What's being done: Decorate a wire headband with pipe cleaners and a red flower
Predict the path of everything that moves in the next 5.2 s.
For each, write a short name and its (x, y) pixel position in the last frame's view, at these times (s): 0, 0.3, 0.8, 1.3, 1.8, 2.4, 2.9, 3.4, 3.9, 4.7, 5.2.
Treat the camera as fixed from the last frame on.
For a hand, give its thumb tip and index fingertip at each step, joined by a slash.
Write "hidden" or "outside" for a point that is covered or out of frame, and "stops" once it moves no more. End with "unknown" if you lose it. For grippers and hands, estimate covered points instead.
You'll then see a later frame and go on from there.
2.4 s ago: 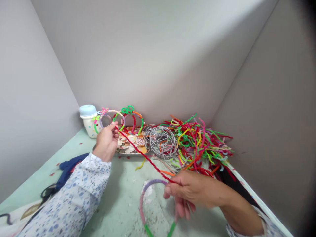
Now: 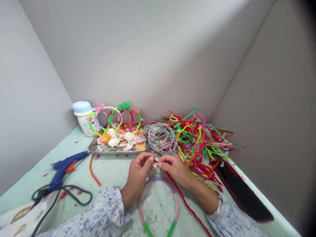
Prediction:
long red pipe cleaner: (181, 194) (181, 190) (181, 188) (181, 188) (181, 189) (180, 188) (181, 188) (176, 189) (173, 188) stops
left hand: (155, 157)/(155, 158) (154, 156)/(154, 158) (154, 156)/(154, 159) (155, 159)/(156, 158) (154, 159)/(156, 159) (152, 157)/(153, 160) (154, 158)/(154, 159) (153, 156)/(153, 157) (160, 160)/(159, 161) stops
right hand: (159, 164)/(160, 168) (159, 164)/(161, 167) (161, 160)/(162, 164) (163, 157)/(164, 161) (163, 159)/(164, 163) (163, 157)/(162, 162) (163, 157)/(162, 162) (161, 158)/(160, 162) (163, 155)/(162, 159) (162, 158)/(161, 160) (163, 158)/(161, 159)

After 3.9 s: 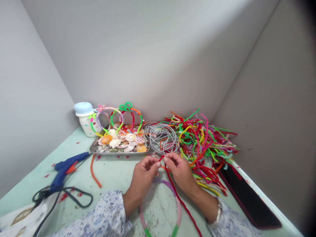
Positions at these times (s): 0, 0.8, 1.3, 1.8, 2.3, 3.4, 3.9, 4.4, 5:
long red pipe cleaner: (175, 192) (175, 193) (175, 193) (155, 197) (153, 194) (160, 198) (164, 201) (165, 199) (163, 197)
left hand: (162, 163)/(161, 163) (162, 162)/(160, 164) (161, 161)/(160, 165) (162, 162)/(160, 164) (163, 163)/(161, 162) (167, 165)/(168, 167) (168, 170)/(168, 172) (169, 170)/(169, 174) (168, 165)/(167, 172)

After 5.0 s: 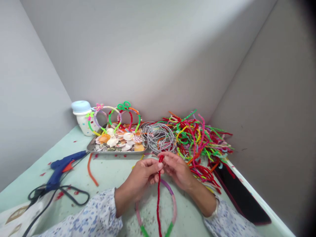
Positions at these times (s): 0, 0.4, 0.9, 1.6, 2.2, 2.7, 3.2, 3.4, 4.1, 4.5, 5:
long red pipe cleaner: (159, 195) (162, 197) (157, 196) (169, 195) (168, 195) (154, 197) (171, 194) (175, 195) (157, 197) stops
left hand: (164, 164)/(163, 171) (164, 163)/(166, 169) (159, 159)/(158, 158) (157, 155)/(157, 159) (162, 160)/(161, 166) (163, 162)/(164, 165) (164, 166)/(164, 169) (164, 165)/(164, 168) (161, 161)/(163, 161) (162, 161)/(162, 163) (161, 160)/(162, 169)
right hand: (165, 157)/(159, 156) (163, 157)/(161, 159) (158, 161)/(157, 163) (162, 160)/(162, 162) (162, 155)/(162, 157) (162, 156)/(161, 159) (161, 157)/(161, 160) (162, 157)/(161, 160) (161, 157)/(159, 158) (161, 158)/(161, 159) (161, 158)/(162, 159)

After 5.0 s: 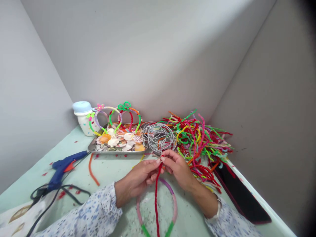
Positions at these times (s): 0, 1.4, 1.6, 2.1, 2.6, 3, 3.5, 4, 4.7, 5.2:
long red pipe cleaner: (156, 194) (156, 195) (155, 194) (151, 194) (150, 196) (148, 197) (146, 201) (146, 198) (156, 196) (155, 196)
left hand: (162, 159)/(163, 168) (162, 164)/(162, 165) (161, 163)/(162, 163) (160, 164)/(160, 165) (163, 170)/(162, 171) (163, 169)/(161, 172) (158, 166)/(159, 170) (163, 168)/(162, 170) (161, 165)/(160, 169) (163, 169)/(161, 174)
right hand: (162, 157)/(162, 158) (163, 156)/(162, 158) (164, 156)/(160, 154) (163, 159)/(162, 158) (167, 166)/(166, 169) (168, 167)/(166, 169) (162, 163)/(163, 164) (169, 166)/(167, 167) (168, 161)/(163, 153) (164, 166)/(164, 169)

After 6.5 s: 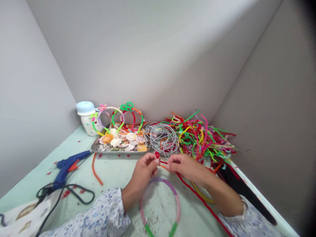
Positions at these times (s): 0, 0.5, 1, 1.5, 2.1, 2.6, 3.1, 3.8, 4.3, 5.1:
long red pipe cleaner: (193, 189) (195, 188) (189, 196) (173, 193) (162, 194) (157, 194) (147, 193) (145, 194) (146, 194) (166, 166)
left hand: (161, 160)/(159, 161) (161, 160)/(158, 165) (163, 163)/(162, 167) (163, 165)/(162, 169) (161, 164)/(160, 167) (162, 162)/(163, 166) (163, 161)/(162, 164) (166, 165)/(166, 168) (168, 163)/(167, 169) (165, 171)/(168, 172)
right hand: (167, 167)/(170, 171) (172, 168)/(173, 171) (167, 167)/(166, 171) (167, 162)/(166, 166) (165, 164)/(165, 166) (164, 160)/(164, 160) (166, 159)/(163, 154) (172, 163)/(166, 163) (173, 165)/(168, 166) (171, 167)/(170, 170)

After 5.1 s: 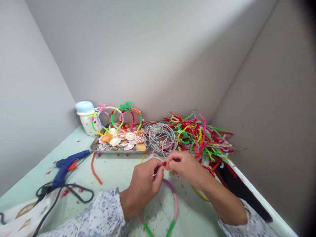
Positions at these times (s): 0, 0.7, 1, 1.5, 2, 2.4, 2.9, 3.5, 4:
long red pipe cleaner: (164, 164) (143, 193) (144, 194) (164, 165) (145, 192) (164, 163) (147, 185) (148, 192) (173, 190)
left hand: (163, 169)/(166, 170) (164, 161)/(163, 167) (166, 162)/(165, 168) (162, 170)/(164, 172) (164, 160)/(162, 166) (166, 167)/(166, 173) (159, 157)/(159, 160) stops
right hand: (169, 165)/(168, 168) (170, 163)/(165, 161) (170, 163)/(168, 164) (168, 165)/(172, 170) (169, 160)/(164, 159) (169, 164)/(169, 169) (158, 168)/(162, 174) (156, 165)/(159, 170) (166, 157)/(166, 159)

